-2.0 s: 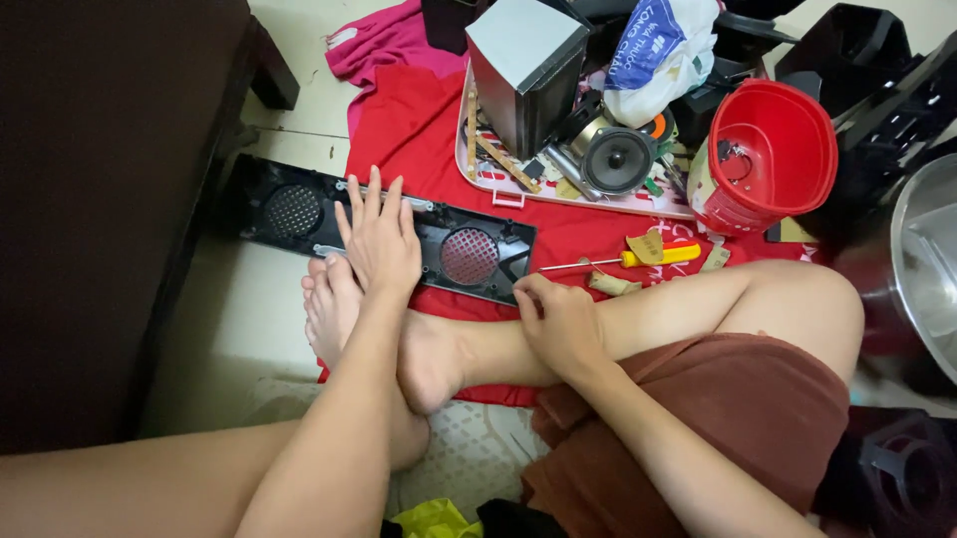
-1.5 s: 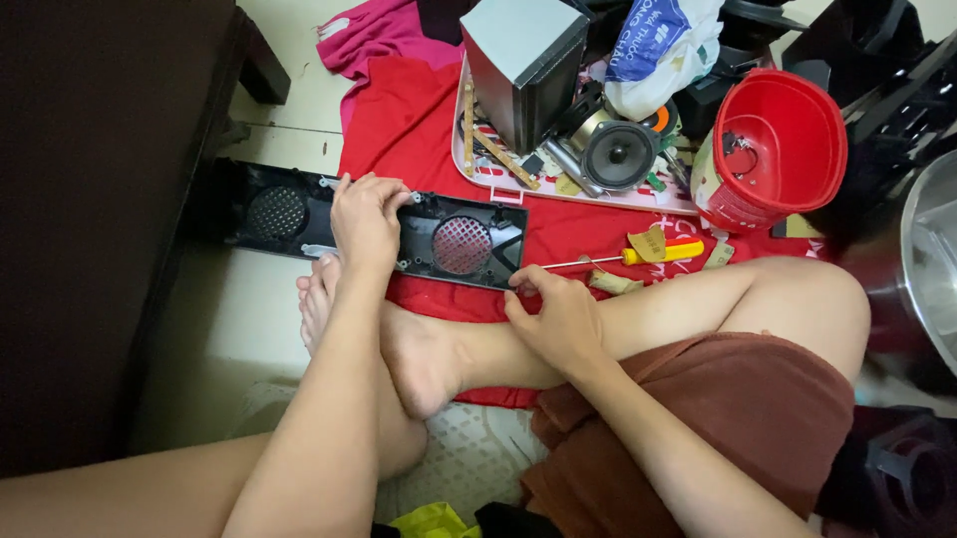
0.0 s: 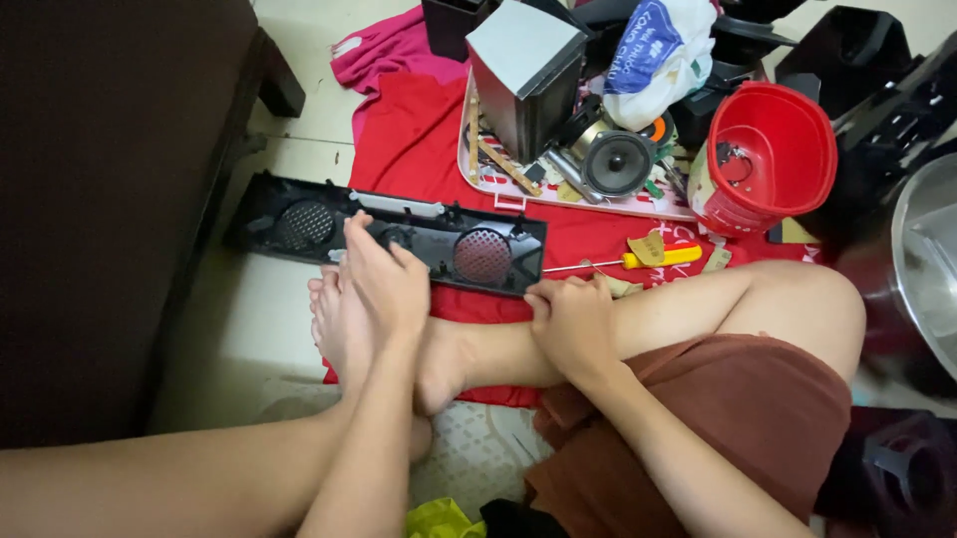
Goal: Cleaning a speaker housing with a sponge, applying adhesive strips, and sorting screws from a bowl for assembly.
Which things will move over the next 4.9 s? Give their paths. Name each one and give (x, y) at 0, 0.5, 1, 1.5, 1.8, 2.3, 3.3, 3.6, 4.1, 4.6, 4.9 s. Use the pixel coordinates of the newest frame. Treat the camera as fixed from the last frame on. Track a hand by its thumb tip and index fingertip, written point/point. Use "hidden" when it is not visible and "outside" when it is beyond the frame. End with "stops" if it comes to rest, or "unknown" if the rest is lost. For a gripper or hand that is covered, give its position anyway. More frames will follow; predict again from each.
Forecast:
long black speaker housing panel: (393, 239) (372, 238) (374, 233) (376, 236) (371, 238) (370, 245) (390, 241) (392, 238) (392, 238) (385, 236) (376, 233)
left hand: (394, 250)/(369, 218) (407, 258)/(392, 234) (335, 248)/(341, 258) (341, 272)/(344, 267) (394, 251)/(385, 233) (396, 257)/(389, 241) (435, 208)/(425, 193) (440, 176)/(432, 150) (434, 199)/(425, 186) (427, 196)/(417, 185) (415, 190)/(406, 181)
right hand: (530, 299)/(531, 299) (415, 202)/(415, 197) (403, 200)/(410, 200) (406, 204)/(411, 206) (408, 207)/(413, 209) (403, 220)/(408, 199) (606, 265)/(604, 284) (595, 266)/(601, 290) (587, 261)/(594, 284) (507, 297)/(537, 308) (513, 302)/(524, 283)

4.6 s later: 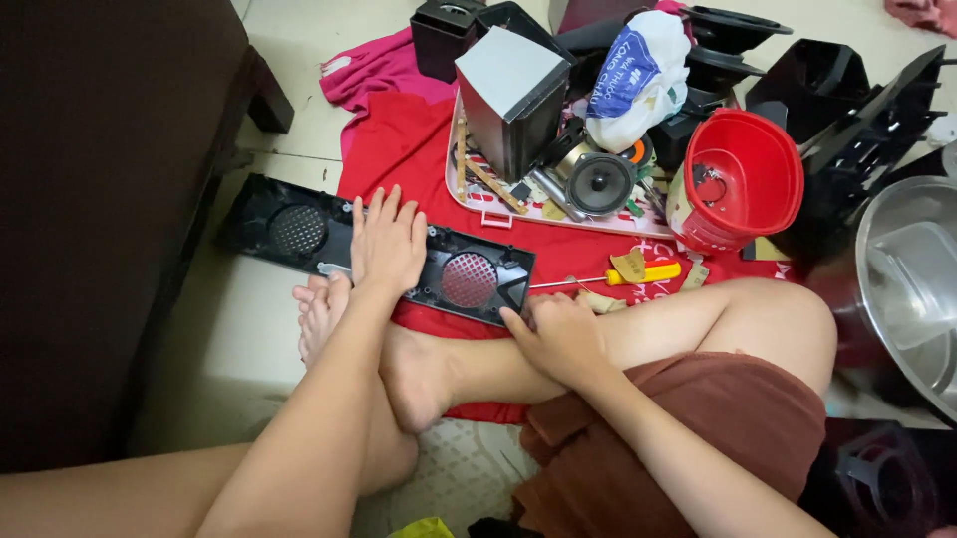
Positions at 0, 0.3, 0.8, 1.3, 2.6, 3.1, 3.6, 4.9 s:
red plastic bowl: (736, 179) (736, 179) (736, 179) (736, 179) (605, 256) (523, 304) (527, 305) (566, 328)
left hand: (423, 214)/(413, 203) (412, 208)/(403, 198) (410, 208)/(402, 201) (409, 208)/(402, 203) (471, 261)/(486, 276) (530, 325)/(482, 320) (480, 326)/(484, 309) (530, 325)/(502, 310)
right hand: (504, 315)/(534, 326) (510, 320)/(520, 300) (513, 324)/(520, 302) (650, 193)/(626, 219) (633, 350)/(659, 387) (568, 378)/(588, 437) (611, 343)/(611, 323) (567, 395)/(559, 394)

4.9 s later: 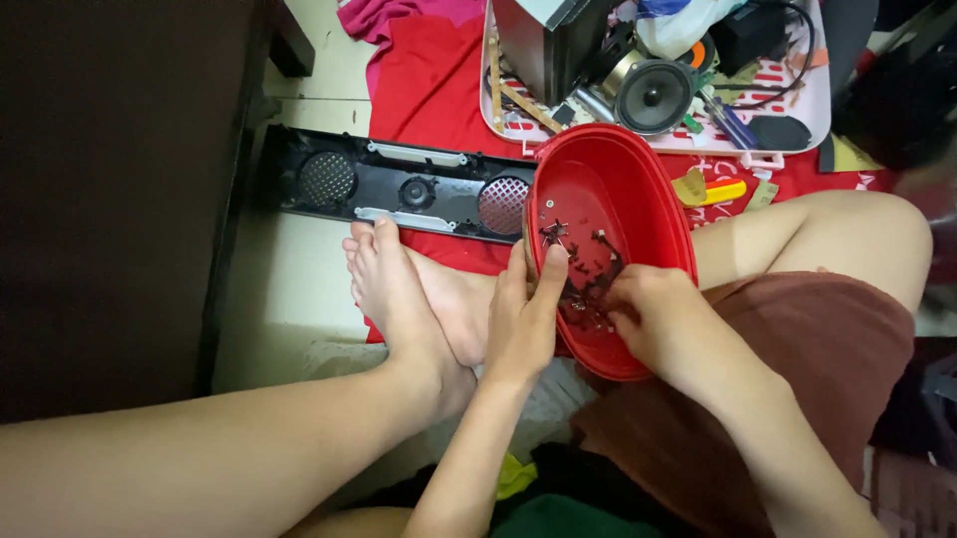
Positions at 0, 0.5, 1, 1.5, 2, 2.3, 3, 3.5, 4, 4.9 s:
red plastic bowl: (610, 250) (603, 251) (601, 248) (599, 244) (599, 245) (598, 243) (595, 243) stops
left hand: (573, 243)/(541, 234) (552, 257)/(555, 253) (564, 233)/(537, 236) (564, 237)/(543, 237) (565, 241)/(546, 234) (561, 238)/(543, 233) stops
right hand: (614, 316)/(605, 316) (629, 293)/(618, 284) (585, 269)/(582, 261) (596, 280)/(586, 268) (579, 264)/(583, 261) (579, 267)/(583, 265) (601, 247)/(607, 248) (586, 257)/(571, 250) (574, 233)/(569, 219) (579, 227)/(575, 224)

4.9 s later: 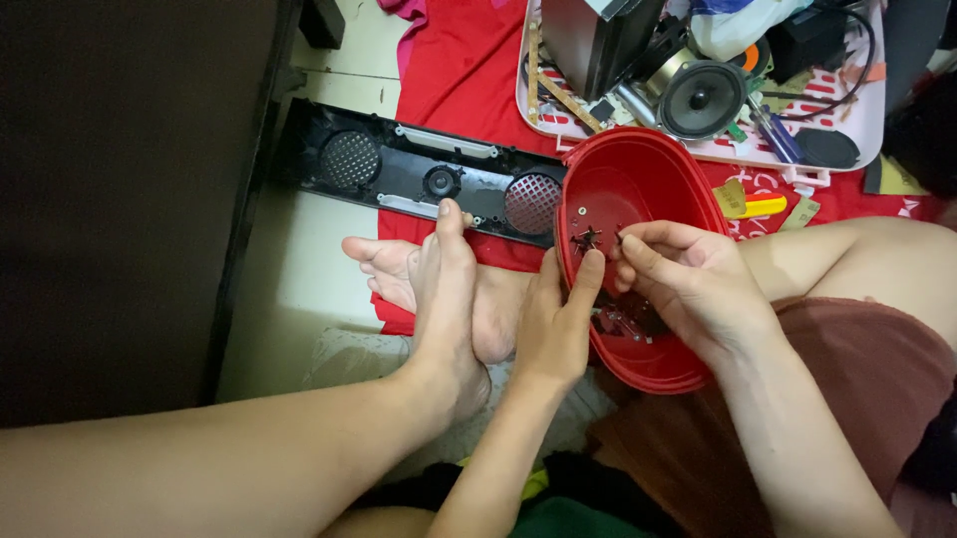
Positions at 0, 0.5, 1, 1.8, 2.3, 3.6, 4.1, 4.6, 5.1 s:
left hand: (610, 245)/(574, 240) (608, 244)/(576, 241) (612, 248)/(579, 238) (612, 245)/(570, 237) (613, 245)/(568, 238) (598, 261)/(597, 256) (622, 249)/(582, 238) stops
right hand: (626, 237)/(620, 232) (622, 256)/(608, 254) (609, 244)/(608, 221) (593, 225)/(603, 226) (607, 249)/(612, 233) (634, 270)/(636, 266) (627, 243)/(609, 245) (599, 249)/(602, 237) (604, 239)/(613, 243)

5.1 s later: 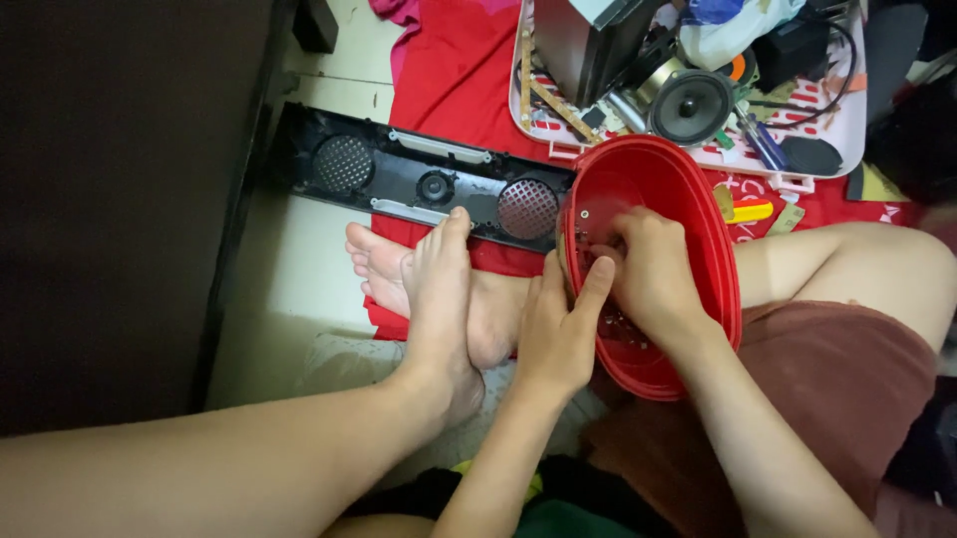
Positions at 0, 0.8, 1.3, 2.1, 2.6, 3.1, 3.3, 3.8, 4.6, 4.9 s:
red plastic bowl: (649, 266) (656, 270) (682, 222) (852, 108) (853, 68) (840, 62) stops
small dark screws: hidden (777, 239) hidden hidden hidden (776, 184) (764, 191) (703, 216) (567, 269) (566, 270)
left hand: (617, 250)/(575, 245) (578, 259)/(583, 260) (691, 196)/(603, 231) (507, 197)/(517, 219) (493, 136)/(463, 97) (494, 134)/(466, 121) (495, 133)/(469, 119) (523, 156)/(532, 147) (555, 216)/(594, 206) (563, 210)/(589, 205)
right hand: (599, 248)/(607, 252) (799, 223)/(777, 225) (848, 187)/(815, 260) (858, 129)/(847, 166) (875, 108)/(828, 139) (794, 147)/(769, 150) (763, 172)/(753, 154) (663, 178)/(638, 167) (562, 276)/(554, 267) (567, 254)/(544, 258)

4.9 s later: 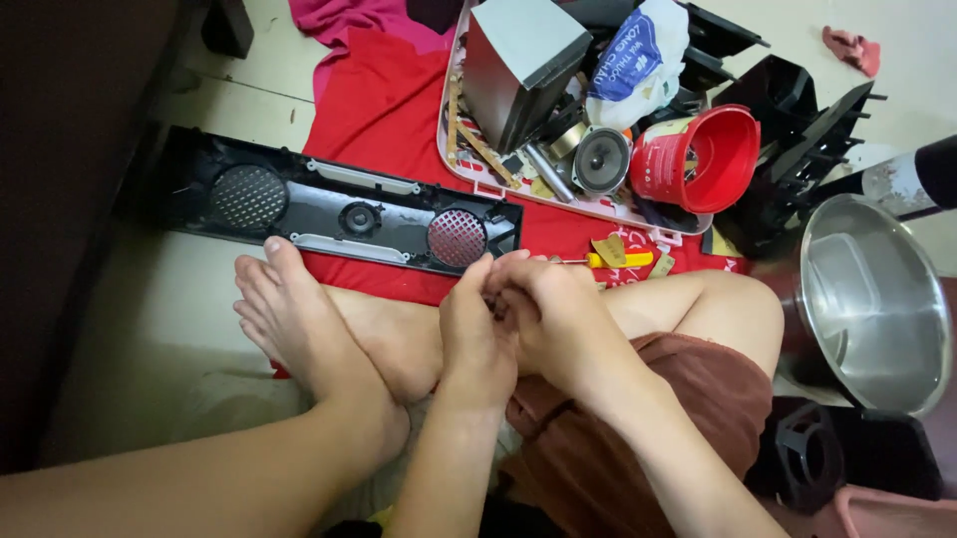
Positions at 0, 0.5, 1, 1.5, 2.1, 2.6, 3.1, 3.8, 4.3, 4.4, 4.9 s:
small dark screws: (498, 306) (517, 257) (529, 269) (517, 269) (511, 275) (507, 271) (474, 231) hidden hidden hidden hidden
left hand: (494, 249)/(517, 246) (507, 245)/(534, 263) (515, 252)/(530, 269) (507, 253)/(524, 292) (495, 250)/(510, 292) (490, 244)/(507, 285) (473, 275)/(507, 301) (472, 300)/(499, 293) (470, 296)/(493, 300) (468, 292)/(492, 299) (476, 288)/(490, 303)
right hand: (505, 292)/(481, 294) (519, 266)/(516, 252) (528, 277)/(523, 269) (520, 279)/(518, 274) (516, 284)/(515, 275) (508, 276)/(508, 270) (477, 238)/(481, 234) (420, 240)/(418, 243) (404, 241)/(405, 243) (402, 241)/(403, 242) (422, 236)/(422, 232)

